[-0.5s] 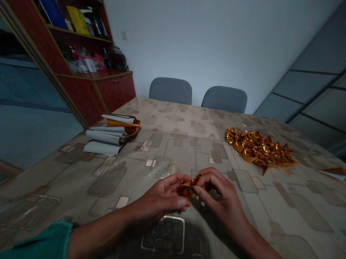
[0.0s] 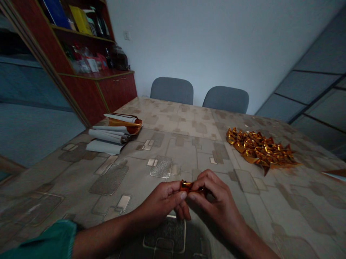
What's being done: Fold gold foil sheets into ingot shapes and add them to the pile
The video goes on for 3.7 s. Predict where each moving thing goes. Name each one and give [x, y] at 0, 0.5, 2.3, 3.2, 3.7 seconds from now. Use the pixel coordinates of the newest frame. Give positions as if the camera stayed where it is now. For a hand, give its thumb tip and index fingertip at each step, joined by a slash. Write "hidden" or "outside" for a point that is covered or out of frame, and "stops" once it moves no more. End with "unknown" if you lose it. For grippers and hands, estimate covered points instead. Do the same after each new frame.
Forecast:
folded gold foil ingot: [189, 186] [192, 189] [190, 190] [191, 203] [190, 204]
left hand: [192, 192]/[193, 201] [191, 189]/[190, 185] [188, 187]/[192, 193] [187, 194]/[185, 200] [188, 196]/[186, 200]
right hand: [190, 192]/[191, 195] [189, 193]/[192, 192] [204, 191]/[195, 185] [194, 195]/[191, 212] [197, 198]/[186, 200]

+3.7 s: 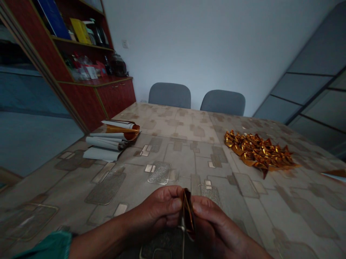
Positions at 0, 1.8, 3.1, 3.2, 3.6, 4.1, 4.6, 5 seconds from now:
folded gold foil ingot: [187, 212] [184, 203] [183, 208] stops
left hand: [184, 203]/[184, 207] [182, 196]/[185, 190] [185, 202]/[179, 200] [186, 202]/[179, 201] [188, 202]/[180, 203] [188, 201]/[184, 196] [189, 199]/[191, 196] [188, 200]/[190, 193]
right hand: [194, 205]/[183, 208] [190, 199]/[184, 202] [186, 201]/[179, 207] unknown

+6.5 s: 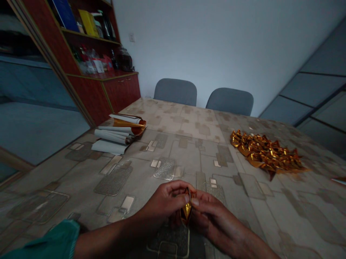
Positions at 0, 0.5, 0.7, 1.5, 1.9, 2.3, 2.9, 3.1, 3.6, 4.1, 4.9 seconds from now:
folded gold foil ingot: [187, 208] [188, 207] [189, 206] [192, 203] [191, 200] [191, 202] [188, 204] [188, 202] [190, 202] [190, 200] [190, 198]
left hand: [195, 195]/[195, 194] [197, 207]/[196, 196] [195, 198]/[197, 193] [191, 196]/[195, 187] [191, 191]/[193, 185] [193, 199]/[193, 187] [195, 199]/[193, 190] [195, 196]/[191, 189] [192, 193]/[192, 188] [190, 189]/[186, 192] [190, 190]/[187, 188]
right hand: [191, 202]/[187, 207] [191, 201]/[188, 208] [192, 199]/[186, 202] [196, 196]/[190, 202] [196, 195]/[191, 199] [195, 197]/[192, 203] [193, 197]/[191, 207] [192, 198]/[189, 203] [193, 199]/[184, 196] stops

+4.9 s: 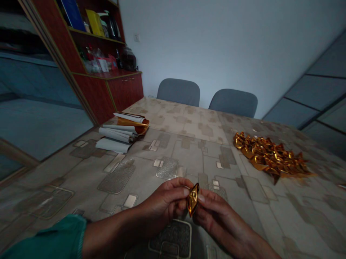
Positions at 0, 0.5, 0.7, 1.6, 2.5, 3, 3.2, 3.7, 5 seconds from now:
folded gold foil ingot: [193, 199] [193, 200] [192, 201] [191, 202] [193, 202] [196, 200] [197, 200] [198, 209] [197, 187]
left hand: [192, 191]/[190, 189] [193, 191]/[191, 194] [196, 194]/[191, 195] [198, 193]/[189, 195] [193, 191]/[190, 191] [194, 190]/[195, 185] [195, 198]/[196, 186] [195, 199]/[199, 191] [191, 190]/[191, 173]
right hand: [197, 198]/[188, 197] [197, 198]/[190, 197] [196, 200]/[191, 199] [197, 199]/[189, 200] [200, 198]/[193, 196] [201, 197]/[196, 198] [202, 198]/[196, 197] [201, 202]/[197, 206] [205, 188]/[198, 190]

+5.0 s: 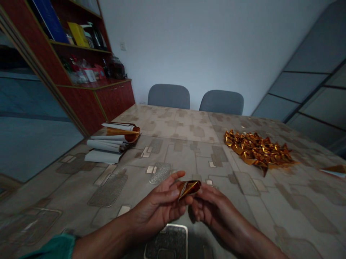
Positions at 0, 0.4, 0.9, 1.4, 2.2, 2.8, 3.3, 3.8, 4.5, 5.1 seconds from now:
folded gold foil ingot: [189, 189] [190, 202] [190, 206] [189, 206] [185, 207] [185, 208] [185, 206] [187, 203] [184, 205] [188, 202]
left hand: [182, 193]/[183, 176] [189, 204]/[189, 187] [187, 202]/[182, 199] [186, 202]/[184, 200] [189, 198]/[181, 195] [188, 197]/[183, 196] [189, 201]/[183, 197] [189, 203]/[185, 195] [189, 196]/[183, 196] [186, 198]/[184, 197]
right hand: [196, 189]/[190, 191] [195, 195]/[189, 192] [196, 201]/[190, 201] [192, 200]/[190, 204] [187, 201]/[185, 202] [189, 205]/[189, 205] [189, 206]/[189, 204] [190, 203]/[186, 200] [187, 203]/[185, 206] [191, 201]/[187, 205]

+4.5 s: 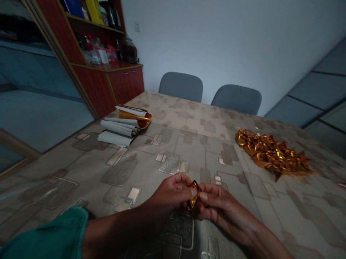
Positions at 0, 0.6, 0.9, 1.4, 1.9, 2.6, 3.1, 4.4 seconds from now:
folded gold foil ingot: [194, 196] [199, 194] [196, 197] [195, 197] [197, 196] [196, 197] [197, 196] [201, 182]
left hand: [201, 189]/[192, 188] [197, 190]/[194, 189] [198, 194]/[192, 192] [199, 191]/[191, 190] [202, 199]/[194, 189] [201, 206]/[193, 189] [199, 188]/[195, 189] [197, 183]/[195, 175]
right hand: [199, 196]/[195, 197] [202, 194]/[197, 197] [201, 196]/[196, 200] [198, 197]/[195, 201] [200, 196]/[194, 197] [200, 197]/[196, 199] [202, 194]/[197, 196] [210, 195]/[207, 184]

